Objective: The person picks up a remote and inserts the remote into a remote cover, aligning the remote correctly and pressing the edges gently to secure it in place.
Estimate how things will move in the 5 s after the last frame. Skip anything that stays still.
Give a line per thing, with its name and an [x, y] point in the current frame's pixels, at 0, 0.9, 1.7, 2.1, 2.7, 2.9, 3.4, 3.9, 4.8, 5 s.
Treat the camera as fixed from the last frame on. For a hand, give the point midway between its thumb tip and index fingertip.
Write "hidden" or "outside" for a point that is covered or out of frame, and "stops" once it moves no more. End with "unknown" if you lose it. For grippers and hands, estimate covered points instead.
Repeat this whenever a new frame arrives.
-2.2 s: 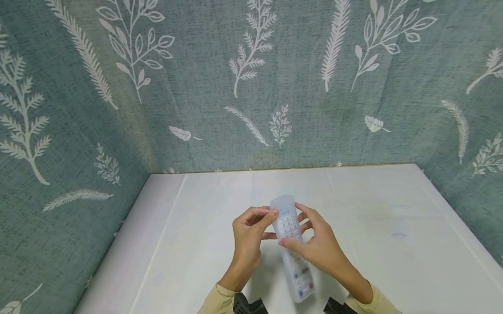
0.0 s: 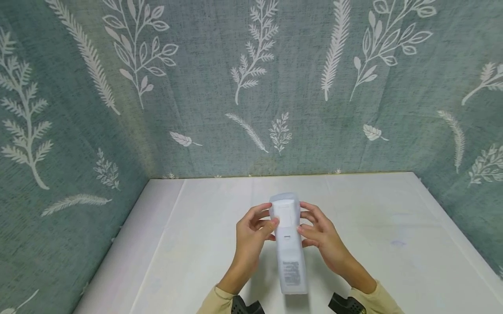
white remote in translucent silicone cover: [289, 244] [295, 249] [293, 248] [294, 255] stops

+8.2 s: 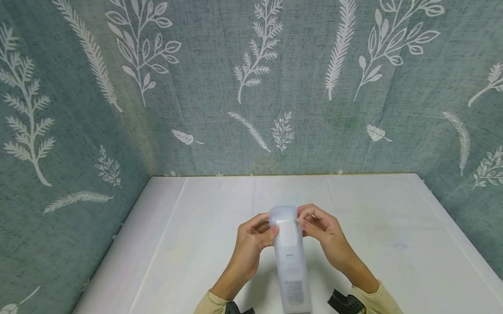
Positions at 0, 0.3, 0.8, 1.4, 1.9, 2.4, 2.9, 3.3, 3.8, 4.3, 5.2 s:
white remote in translucent silicone cover: [290, 258] [293, 260] [295, 254] [295, 245] [294, 240] [294, 242] stops
left hand: [273, 220] [276, 221] [275, 230] [283, 254] [291, 275] [292, 280] [291, 282] [292, 284] [293, 288] [293, 285] [292, 282]
right hand: [294, 222] [292, 217] [295, 212] [298, 205] [297, 201] [296, 201] [295, 199] [294, 200] [293, 202] [292, 202] [293, 208]

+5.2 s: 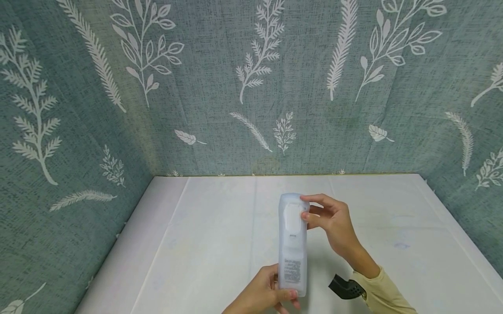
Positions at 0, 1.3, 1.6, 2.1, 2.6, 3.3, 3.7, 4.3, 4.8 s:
left hand: [293, 281] [286, 263] [282, 256] [283, 253] [279, 242] [274, 215] [271, 207] [273, 202] [275, 205]
right hand: [294, 207] [295, 209] [295, 217] [299, 230] [299, 254] [299, 273] [305, 263] [297, 256] [297, 258]

